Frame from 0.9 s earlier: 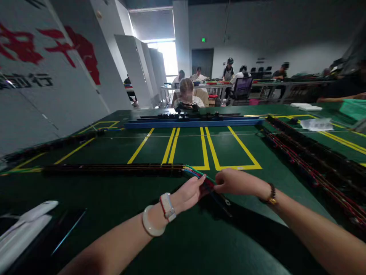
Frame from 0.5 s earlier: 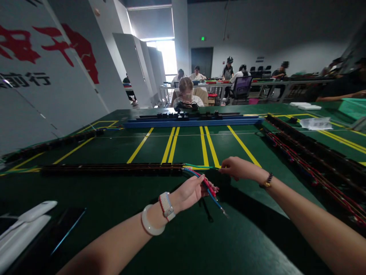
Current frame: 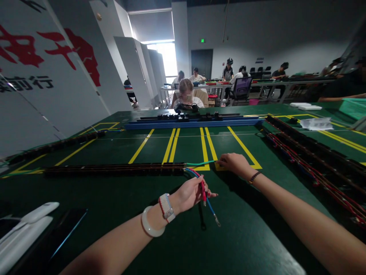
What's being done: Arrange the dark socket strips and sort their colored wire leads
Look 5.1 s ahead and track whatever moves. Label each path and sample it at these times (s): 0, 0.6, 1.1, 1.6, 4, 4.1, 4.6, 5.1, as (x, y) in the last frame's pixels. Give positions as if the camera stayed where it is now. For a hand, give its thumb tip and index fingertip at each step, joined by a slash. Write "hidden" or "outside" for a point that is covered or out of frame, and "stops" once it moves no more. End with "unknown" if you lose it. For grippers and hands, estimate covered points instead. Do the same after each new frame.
dark socket strip with colored wire leads: (118, 168) (117, 170) (117, 169) (115, 170) (111, 172) (112, 172) (115, 171) (139, 165)
left hand: (204, 176)/(206, 186) (205, 178)/(208, 183) (202, 178)/(207, 180) (202, 177)/(204, 182) (202, 198)/(203, 207) (200, 198)/(197, 209) (202, 191)/(194, 201) (201, 190)/(194, 199)
right hand: (218, 162)/(223, 163) (213, 225)/(207, 205) (209, 180)/(201, 177) (173, 158)/(181, 160) (188, 187)/(182, 174) (190, 182)/(186, 169) (196, 168)/(198, 163) (215, 154)/(220, 154)

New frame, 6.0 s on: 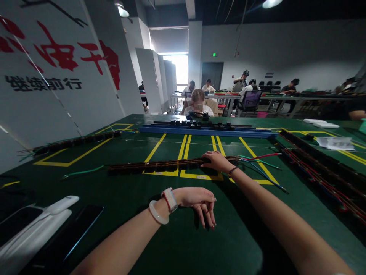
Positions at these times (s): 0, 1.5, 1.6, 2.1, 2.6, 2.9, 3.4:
dark socket strip with colored wire leads: (174, 165) (189, 146) stops
dark socket strip with red wiring: (323, 182) (323, 182) (323, 182) (332, 190) (330, 174) (296, 157) (239, 180)
right hand: (201, 166)/(202, 158) (253, 160)/(254, 155) (282, 161)/(288, 156) (316, 184)/(332, 187) (319, 173)/(334, 179) (291, 164)/(301, 161) (240, 182)/(245, 180)

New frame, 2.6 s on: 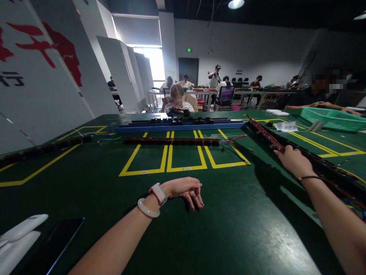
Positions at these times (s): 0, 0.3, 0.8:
dark socket strip with red wiring: (277, 147) (250, 134) (215, 160)
right hand: (275, 150)/(285, 153) (256, 145)/(263, 142) (220, 167)/(225, 164)

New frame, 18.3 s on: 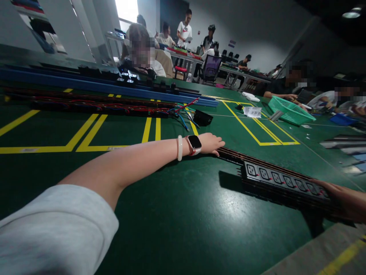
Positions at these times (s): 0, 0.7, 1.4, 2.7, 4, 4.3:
long dark socket strip with copper rails: (274, 167) (233, 146) (179, 136) (157, 133) (147, 128) (149, 129)
black socket strip with square outlets: (289, 184) (244, 159) (176, 149) (171, 145) (147, 135) (149, 136)
left hand: (220, 157)/(220, 147) (174, 141)/(171, 135) (65, 126)/(71, 119) (142, 173)/(154, 138) (134, 162)/(135, 128) (134, 161)/(136, 130)
right hand: (329, 207)/(310, 182) (286, 178)/(272, 161) (219, 152)/(199, 138) (228, 160)/(217, 135) (243, 135)/(239, 131) (241, 136)/(239, 132)

